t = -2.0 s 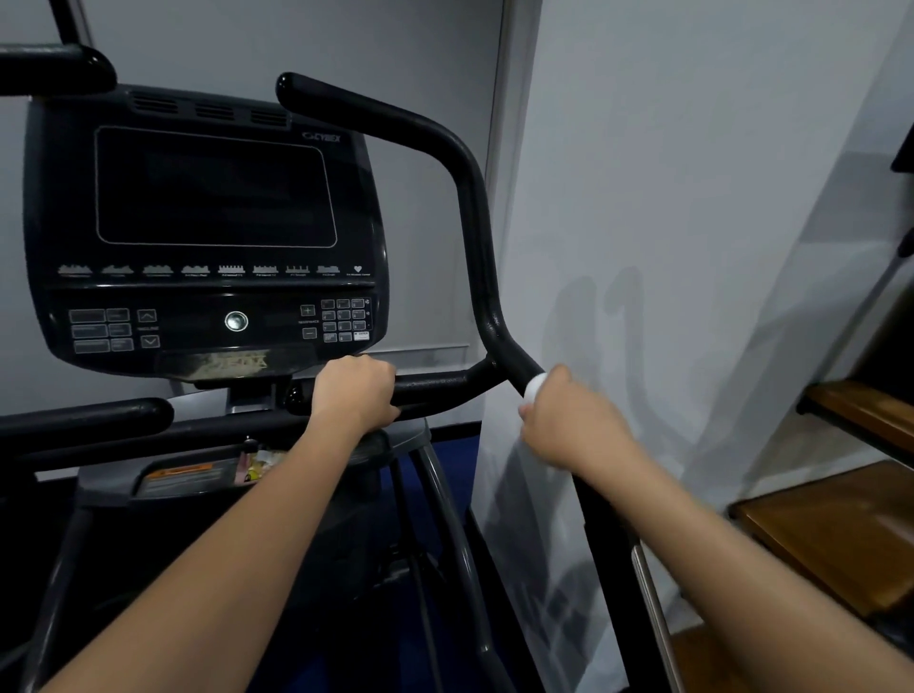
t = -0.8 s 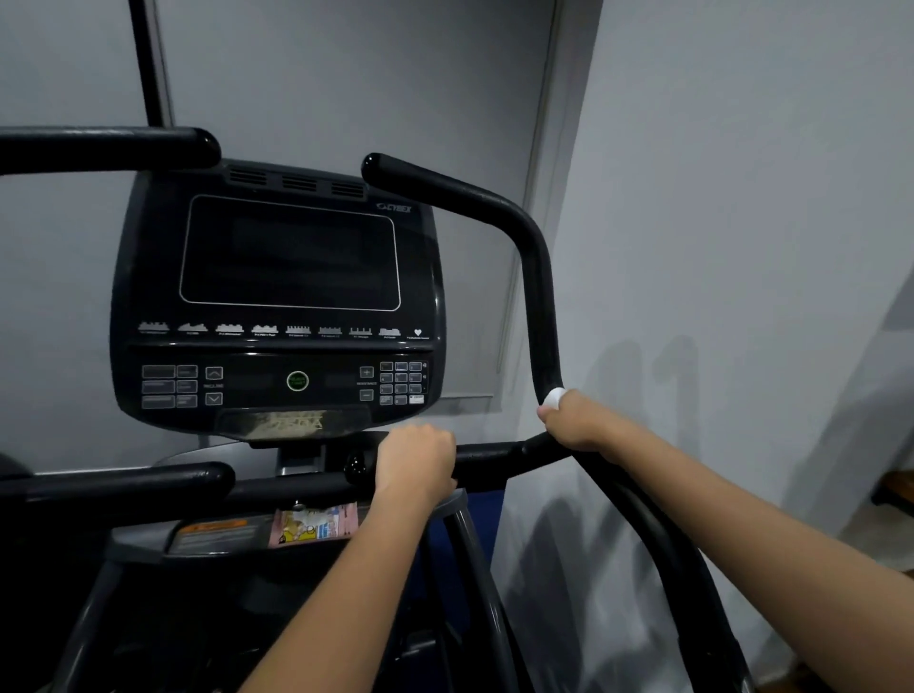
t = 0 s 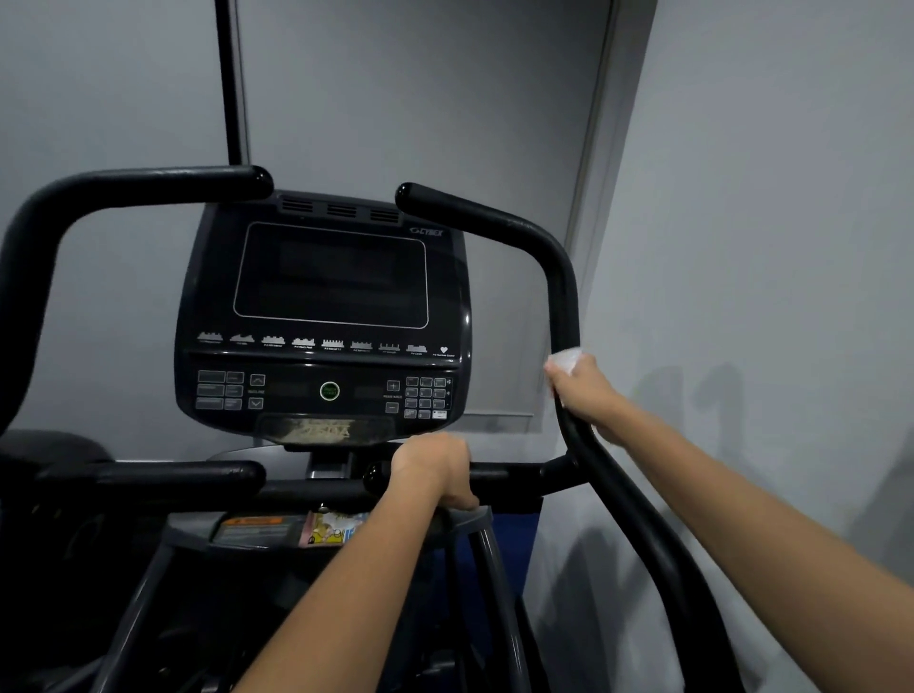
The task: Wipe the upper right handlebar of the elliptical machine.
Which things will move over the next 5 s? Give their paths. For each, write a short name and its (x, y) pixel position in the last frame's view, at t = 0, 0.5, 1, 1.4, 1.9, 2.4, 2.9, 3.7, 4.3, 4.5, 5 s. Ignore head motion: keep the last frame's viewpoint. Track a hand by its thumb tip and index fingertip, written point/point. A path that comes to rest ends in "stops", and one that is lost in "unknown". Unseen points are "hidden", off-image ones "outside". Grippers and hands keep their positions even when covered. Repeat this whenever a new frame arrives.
small white wipe: (567, 360) (551, 264) (563, 356) (566, 379) (576, 428) (563, 333) (572, 406) (563, 310) (563, 286) (576, 332) (562, 297)
left hand: (470, 497)/(455, 482) (463, 496)/(453, 486) (472, 497)/(452, 479) (475, 498)/(452, 479) (477, 499)/(454, 481) (474, 499)/(461, 484) (480, 398)/(470, 384) (482, 237)/(470, 220) stops
right hand: (547, 365)/(558, 376) (539, 275)/(553, 271) (546, 364)/(576, 360) (548, 385)/(582, 382) (580, 448)/(580, 458) (541, 330)/(562, 340) (554, 411)/(569, 422) (538, 307)/(548, 316) (530, 270)/(534, 269) (582, 245)/(542, 310) (580, 240)/(535, 273)

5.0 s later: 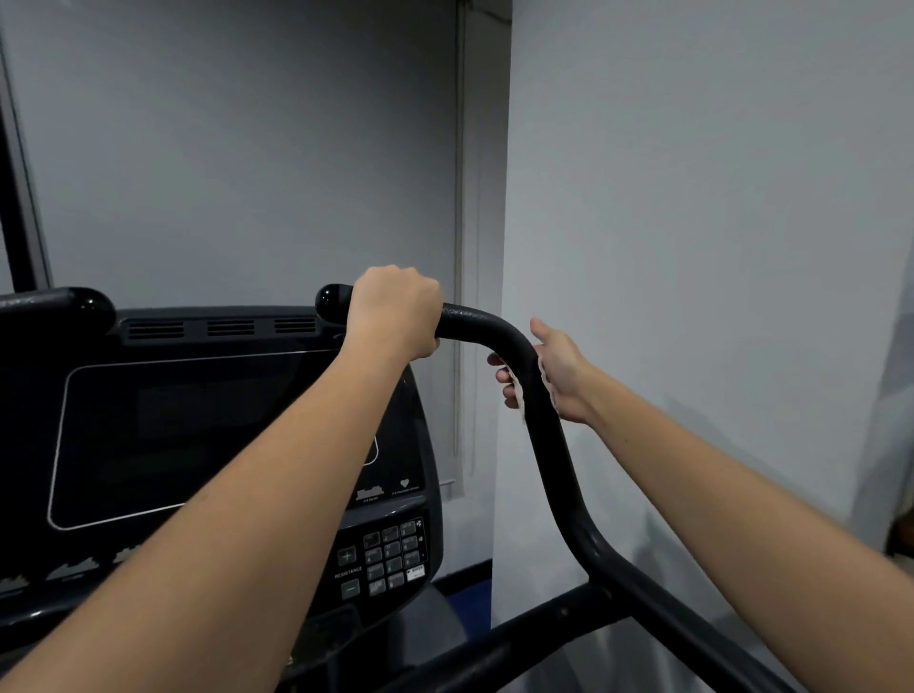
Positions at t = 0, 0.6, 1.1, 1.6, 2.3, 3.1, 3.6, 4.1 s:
small white wipe: (531, 389) (551, 408) (579, 507) (548, 423) (525, 386) (518, 367) (515, 353) (488, 333)
left hand: (423, 325)/(411, 317) (424, 324)/(412, 316) (424, 328)/(412, 320) (420, 323)/(411, 317) (423, 326)/(412, 318) (422, 324)/(410, 318) (421, 321)/(414, 312) (358, 356)/(372, 303)
right hand: (535, 322)/(497, 367) (545, 347)/(510, 388) (566, 442)/(548, 500) (546, 352)/(511, 398) (528, 386)/(537, 358) (519, 382)/(530, 365) (508, 369)/(511, 365) (485, 357)/(484, 345)

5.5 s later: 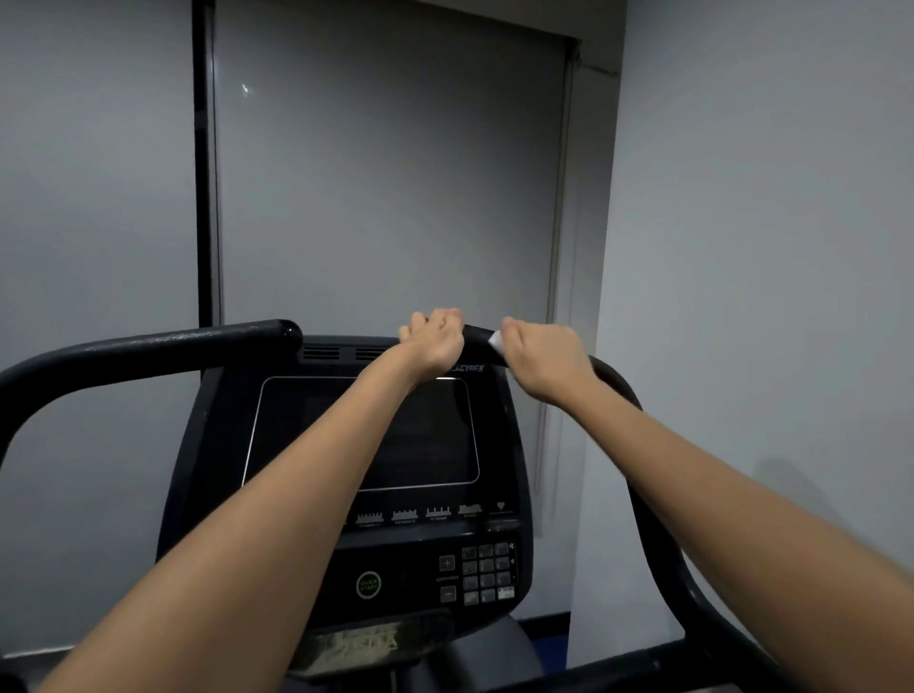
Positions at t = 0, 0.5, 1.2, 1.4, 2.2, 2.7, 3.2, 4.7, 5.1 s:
small white wipe: (497, 343) (502, 338) (513, 346) (499, 352) (521, 355) (499, 346) (550, 360) (571, 361) (459, 340)
left hand: (444, 315)/(453, 326) (472, 457)/(450, 442) (563, 613)/(539, 637) (611, 675)/(536, 682) outside outside outside outside outside
right hand: (509, 322)/(513, 346) (509, 320)/(513, 344) (524, 327)/(523, 349) (505, 347)/(502, 344) (525, 356)/(528, 345) (498, 362)/(501, 333) (539, 379)/(546, 367) (579, 354)/(579, 388) (468, 311)/(475, 343)

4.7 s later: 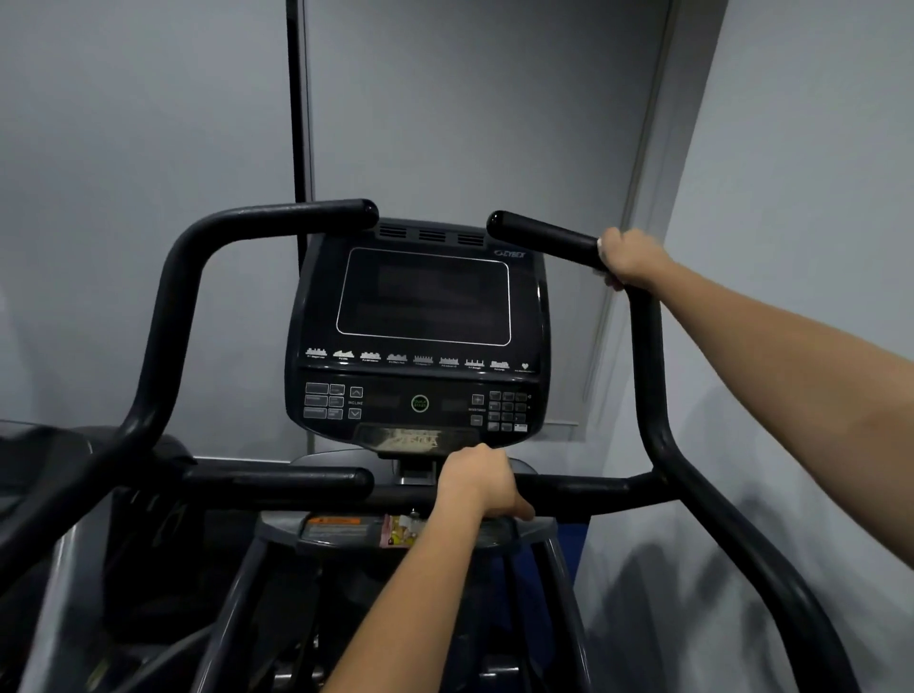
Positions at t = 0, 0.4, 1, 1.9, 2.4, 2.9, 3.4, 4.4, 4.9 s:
small white wipe: (601, 251) (502, 225) (564, 243) (518, 229) (613, 259) (517, 231) (631, 275) (515, 230) (609, 260)
right hand: (608, 245)/(606, 276) (511, 199)/(517, 230) (580, 247)/(575, 256) (513, 244)/(525, 218) (604, 277)/(610, 266) (513, 247)/(521, 216) (620, 286)/(632, 277) (523, 249)/(516, 218) (605, 274)/(612, 260)

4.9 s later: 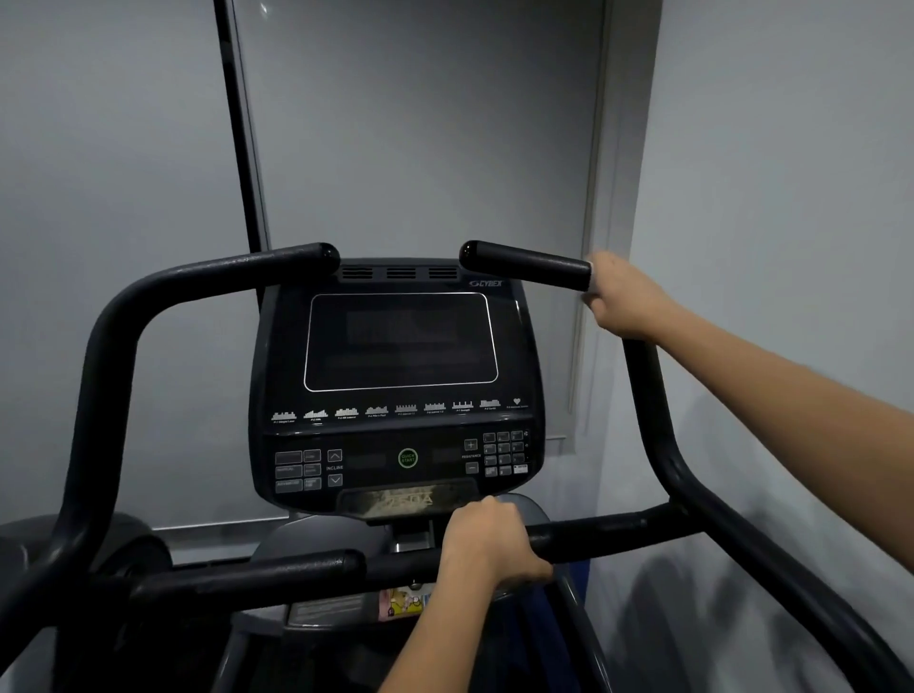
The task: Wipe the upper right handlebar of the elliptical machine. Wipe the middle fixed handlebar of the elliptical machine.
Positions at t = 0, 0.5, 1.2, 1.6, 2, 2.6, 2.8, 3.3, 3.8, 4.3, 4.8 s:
small white wipe: (591, 280) (545, 269) (510, 265) (603, 286) (607, 287) (613, 290) (625, 286) (579, 394) (533, 504) (521, 528) (484, 530)
left hand: (545, 564)/(506, 544) (546, 564)/(504, 546) (545, 566)/(502, 544) (545, 563)/(506, 541) (544, 564)/(503, 545) (551, 561)/(504, 543) (573, 526)/(517, 527) (378, 536)/(342, 547) (307, 613)/(287, 543) (287, 598)/(275, 567) (288, 595)/(278, 563)
right hand: (589, 295)/(594, 280) (546, 289)/(542, 272) (522, 283)/(513, 260) (597, 300)/(601, 282) (489, 277)/(479, 255) (605, 307)/(612, 295) (624, 297)/(623, 273) (555, 454)/(544, 469) (536, 504)/(527, 487) (516, 533)/(515, 516) (494, 519)/(478, 513)

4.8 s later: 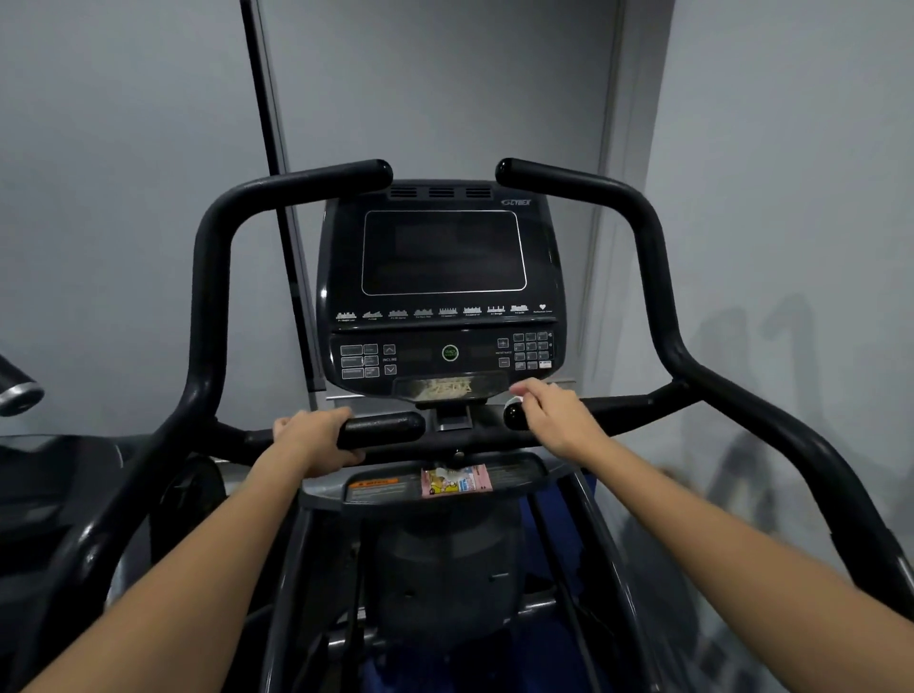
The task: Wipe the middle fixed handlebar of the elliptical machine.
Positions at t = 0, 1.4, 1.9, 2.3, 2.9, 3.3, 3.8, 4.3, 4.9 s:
small white wipe: (518, 402) (545, 391) (549, 418) (548, 417) (542, 416) (543, 409) (584, 406) (604, 408) (593, 413)
left hand: (362, 450)/(350, 430) (360, 469)/(346, 446) (346, 462)/(338, 446) (353, 454)/(331, 450) (348, 449)/(327, 448) stops
right hand: (527, 390)/(513, 391) (542, 380)/(541, 406) (545, 396)/(542, 410) (541, 388)/(551, 413) (526, 425)/(531, 409) (536, 434)/(541, 420) (566, 435)/(578, 419) (612, 449)/(607, 406) (605, 461)/(588, 397)

